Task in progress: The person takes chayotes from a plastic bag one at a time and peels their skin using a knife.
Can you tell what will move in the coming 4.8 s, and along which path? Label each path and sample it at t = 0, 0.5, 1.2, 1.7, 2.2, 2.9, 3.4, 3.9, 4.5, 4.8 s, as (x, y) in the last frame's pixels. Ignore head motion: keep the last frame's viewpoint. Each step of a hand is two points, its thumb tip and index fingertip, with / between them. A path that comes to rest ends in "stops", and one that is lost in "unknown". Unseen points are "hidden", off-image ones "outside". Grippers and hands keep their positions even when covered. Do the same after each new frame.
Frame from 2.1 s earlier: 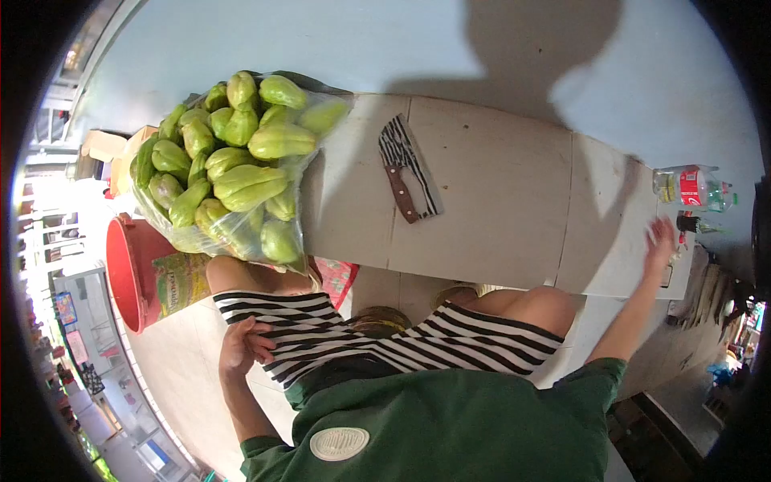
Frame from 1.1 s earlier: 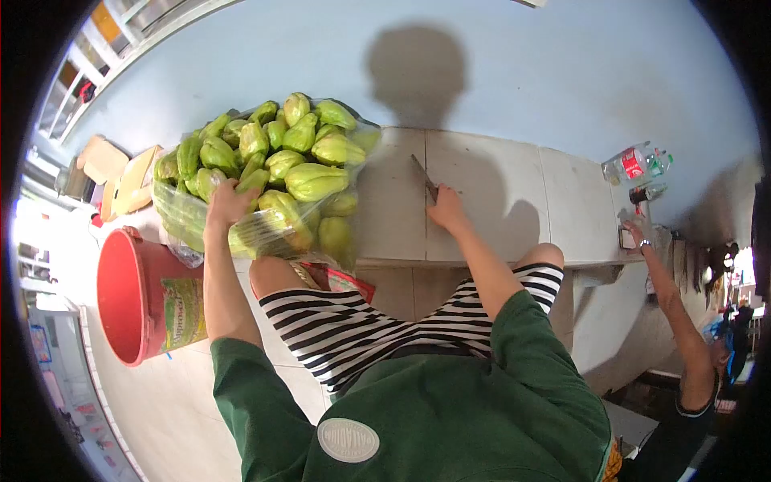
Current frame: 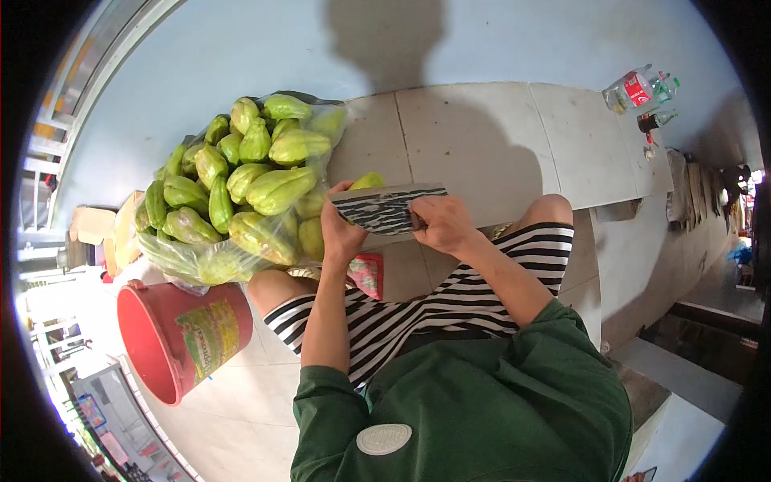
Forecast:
cleaver knife with striped blade and wooden handle: (395, 210) (396, 213) (424, 162) (419, 188) (396, 218) (399, 212) (417, 167) (411, 191) (376, 240) (395, 201)
small slender green chayote: (364, 189) (366, 191) (363, 193) (348, 204) (360, 197) (361, 193) (355, 199) (345, 211) (354, 204) (360, 222)
left hand: (374, 211)/(355, 184) (376, 211)/(356, 185) (382, 209)/(360, 182) (366, 215)/(351, 185) (380, 211)/(357, 184) (381, 211)/(357, 183) (381, 218)/(351, 175) (356, 219)/(352, 195) (357, 216)/(352, 196) (370, 229)/(374, 202)
right hand: (414, 224)/(416, 213) (419, 232)/(418, 217) (438, 184)/(447, 183) (434, 210)/(440, 204) (417, 234)/(420, 225) (419, 232)/(422, 220) (434, 189)/(444, 185) (426, 212)/(437, 207) (407, 246)/(411, 238) (415, 230)/(419, 219)

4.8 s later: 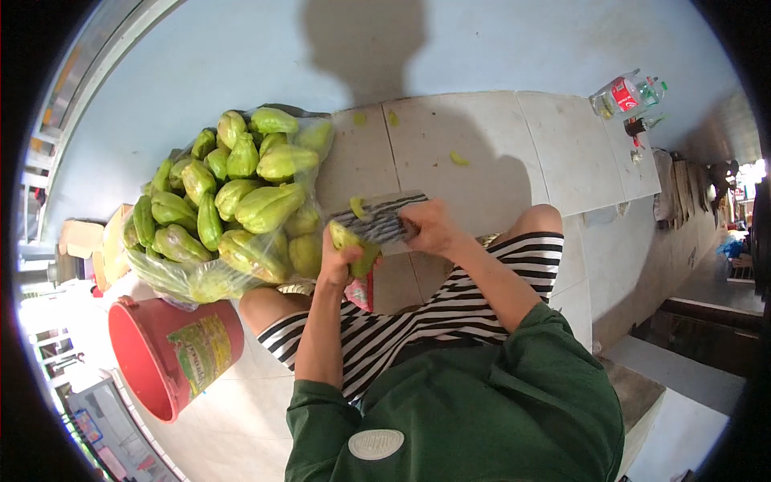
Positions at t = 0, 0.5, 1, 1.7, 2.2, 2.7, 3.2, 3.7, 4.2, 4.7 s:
cleaver knife with striped blade and wooden handle: (385, 218) (371, 265) (387, 201) (413, 182) (511, 143) (563, 145) (557, 144) (519, 150) (449, 175) (435, 192)
small slender green chayote: (353, 245) (349, 225) (344, 229) (327, 225) (410, 186) (481, 116) (502, 97) stops
left hand: (362, 249)/(364, 220) (354, 236)/(347, 206) (348, 241)/(347, 215) (320, 224)/(330, 202) (417, 176)/(406, 176) (485, 110)/(469, 112) (504, 102)/(482, 96) (313, 124)/(304, 105) (278, 232)/(262, 188) (281, 236)/(245, 202)
right hand: (406, 247)/(410, 236) (400, 272)/(407, 260) (408, 222)/(415, 213) (419, 208)/(433, 212) (502, 174)/(509, 185) (543, 171)/(551, 182) (542, 169)/(549, 180) (512, 178)/(522, 188) (462, 202)/(469, 202) (454, 221)/(459, 216)

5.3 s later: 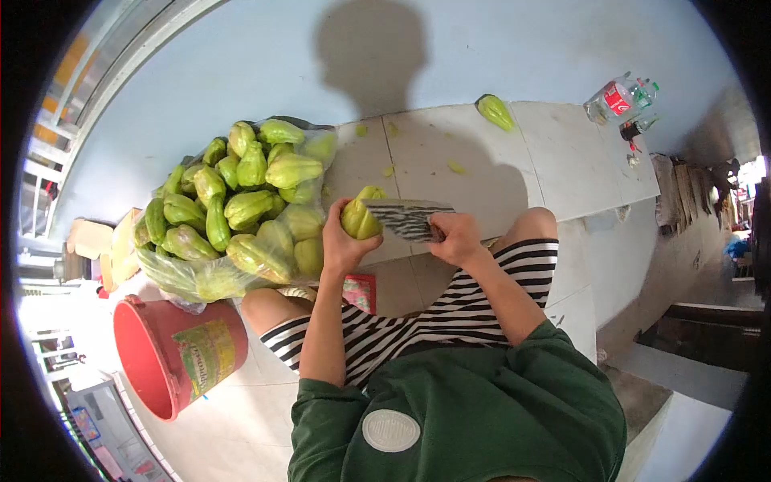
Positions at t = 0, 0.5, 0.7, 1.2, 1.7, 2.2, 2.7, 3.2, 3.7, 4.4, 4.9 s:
cleaver knife with striped blade and wooden handle: (411, 221) (391, 232) (391, 232) (405, 211) (416, 188) (391, 223) (375, 237) (389, 225) (416, 177) (383, 233) (357, 266)
large ridged light-green chayote: (363, 216) (366, 215) (367, 213) (361, 224) (347, 207) (354, 208) (363, 211) (366, 209) (356, 212) (347, 207) (345, 214)
left hand: (379, 236)/(354, 203) (378, 237)/(354, 204) (379, 234)/(356, 202) (376, 241)/(354, 206) (298, 201)/(339, 182) (369, 225)/(342, 198) (368, 222)/(349, 202) (381, 233)/(362, 207) (374, 229)/(348, 201) (339, 225)/(351, 205) (334, 233)/(352, 203)
right hand: (427, 237)/(436, 227) (414, 248)/(414, 234) (416, 249)/(421, 236) (419, 240)/(424, 230) (427, 212)/(435, 212) (412, 239)/(419, 231) (398, 250)/(402, 242) (410, 242)/(414, 231) (431, 199)/(441, 199) (412, 252)/(420, 234) (387, 254)/(398, 255)

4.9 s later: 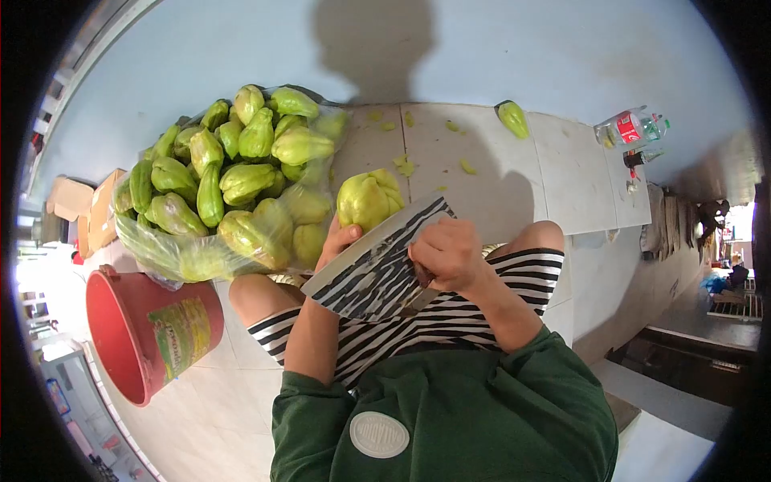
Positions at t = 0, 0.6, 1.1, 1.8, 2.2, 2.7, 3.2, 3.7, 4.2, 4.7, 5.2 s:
cleaver knife with striped blade and wooden handle: (382, 264) (396, 257) (411, 242) (426, 188) (441, 178) (398, 230) (385, 234) (399, 230) (462, 168) (458, 164) (429, 189)
large ridged light-green chayote: (369, 204) (371, 207) (374, 211) (379, 220) (372, 208) (374, 198) (374, 196) (389, 198) (371, 197) (384, 224) (366, 211)
left hand: (360, 225)/(375, 192) (366, 232)/(375, 192) (365, 231)/(376, 194) (366, 237)/(389, 213) (386, 242)/(367, 184) (379, 219)/(358, 178) (365, 209)/(349, 175) (385, 219)/(368, 177) (386, 214)/(359, 180) (363, 200)/(378, 196) (340, 188)/(374, 184)
right hand: (415, 255)/(430, 257) (428, 259)/(433, 253) (438, 248)/(447, 239) (440, 210)/(450, 205) (449, 203)/(459, 206) (424, 247)/(433, 238) (414, 249)/(420, 241) (427, 247)/(435, 237) (449, 193)/(460, 196) (452, 198)/(463, 209) (436, 215)/(449, 215)

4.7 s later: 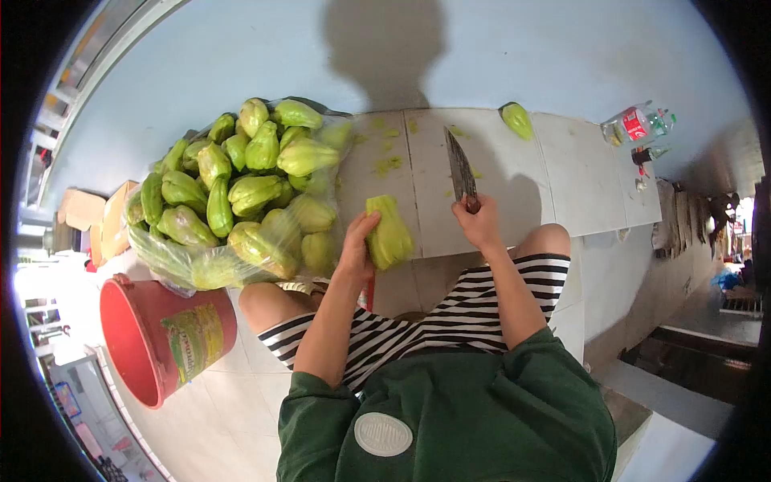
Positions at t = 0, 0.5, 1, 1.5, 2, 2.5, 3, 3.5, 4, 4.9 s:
cleaver knife with striped blade and wooden handle: (460, 170) (432, 196) (379, 257) (395, 232) (400, 234) (396, 251) (401, 240) (410, 230) (410, 229) (380, 266)
large ridged light-green chayote: (388, 233) (370, 221) (368, 222) (361, 223) (366, 222) (377, 218) (379, 219) (380, 232) (386, 235) (360, 219)
left hand: (366, 210)/(383, 204) (343, 199)/(377, 194) (343, 205)/(369, 203) (340, 211)/(367, 206) (345, 206)/(370, 204) (353, 208)/(380, 205) (355, 211)/(382, 209) (358, 216)/(379, 213) (362, 219)/(384, 217) (328, 210)/(372, 202)
right hand: (455, 205)/(467, 215) (440, 222)/(452, 221) (403, 264)/(405, 258) (412, 253)/(417, 243) (420, 253)/(425, 243) (427, 264)/(432, 253) (427, 261)/(438, 250) (434, 250)/(443, 239) (429, 248)/(437, 240) (407, 271)/(414, 263)

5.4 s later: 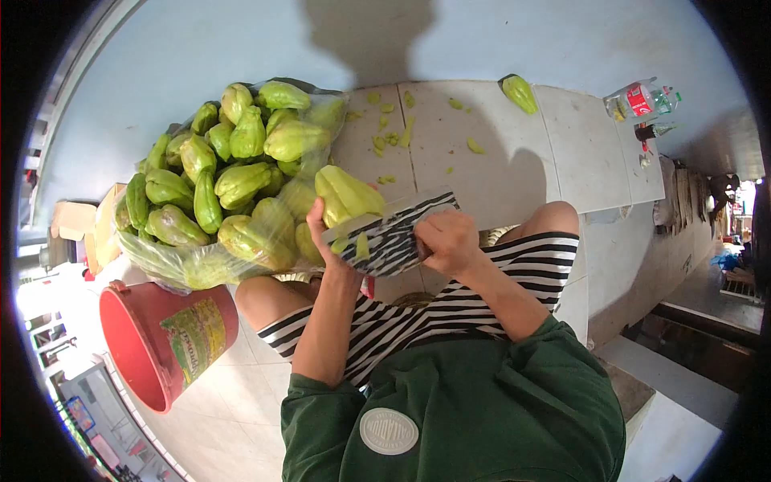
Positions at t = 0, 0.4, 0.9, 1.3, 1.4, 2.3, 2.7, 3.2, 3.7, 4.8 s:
cleaver knife with striped blade and wooden handle: (393, 236) (398, 225) (403, 224) (404, 227) (399, 232) (390, 256) (395, 247) (405, 218) (412, 184) (379, 251)
large ridged light-green chayote: (348, 202) (344, 206) (351, 204) (356, 208) (360, 207) (367, 205) (369, 208) (369, 218) (377, 222) (351, 207)
left hand: (315, 200)/(352, 180) (312, 196)/(351, 179) (321, 198)/(357, 179) (330, 203)/(366, 181) (332, 205)/(370, 182) (343, 207)/(379, 190) (343, 211)/(376, 189) (344, 218)/(366, 191) (348, 216)/(378, 190) (314, 207)/(360, 187)
right hand: (421, 249)/(427, 240) (423, 244)/(431, 234) (427, 245)/(435, 231) (431, 250)/(438, 235) (432, 251)/(439, 237) (424, 263)/(432, 252) (425, 256)/(436, 246) (433, 241)/(439, 227) (429, 208)/(438, 202) (407, 255)/(412, 250)

